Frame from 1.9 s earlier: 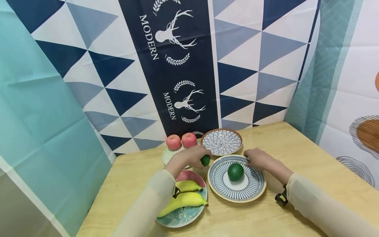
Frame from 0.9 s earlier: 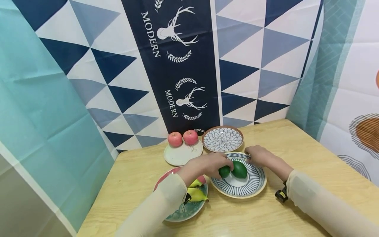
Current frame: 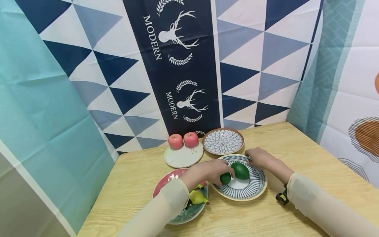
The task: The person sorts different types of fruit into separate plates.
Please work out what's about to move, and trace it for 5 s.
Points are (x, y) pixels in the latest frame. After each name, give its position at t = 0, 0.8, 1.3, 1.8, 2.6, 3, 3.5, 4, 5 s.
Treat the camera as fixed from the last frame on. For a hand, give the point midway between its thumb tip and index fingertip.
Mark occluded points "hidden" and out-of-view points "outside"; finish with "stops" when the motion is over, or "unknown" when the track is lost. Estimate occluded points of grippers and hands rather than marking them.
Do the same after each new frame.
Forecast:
left hand: (234, 183) (236, 181) (233, 179) (226, 168) (211, 142) (205, 138) (202, 138) stops

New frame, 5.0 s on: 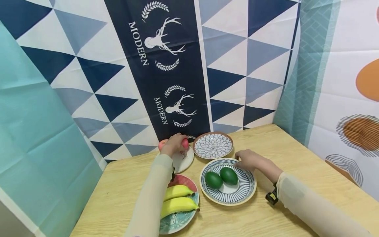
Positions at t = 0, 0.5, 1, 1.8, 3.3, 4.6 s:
red apple: (183, 144) (183, 143) (183, 143) (183, 144) (203, 137) (206, 143)
left hand: (193, 145) (193, 145) (193, 144) (193, 144) (213, 138) (216, 137)
right hand: (242, 164) (240, 142) (238, 139) stops

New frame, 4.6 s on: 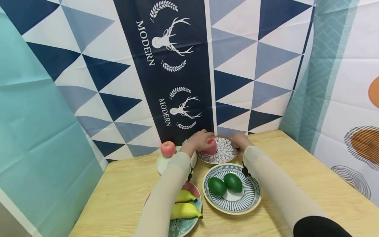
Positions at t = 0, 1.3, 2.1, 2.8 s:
red apple: (168, 149) (172, 150) (175, 148) (194, 141)
left hand: (221, 140) (183, 149) (187, 148) (206, 141)

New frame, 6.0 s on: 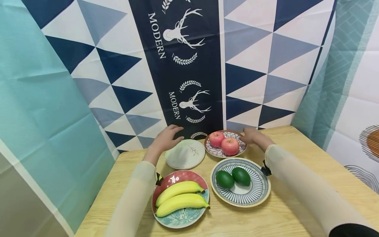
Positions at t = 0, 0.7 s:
left hand: (189, 133) (173, 135)
right hand: (248, 135) (239, 129)

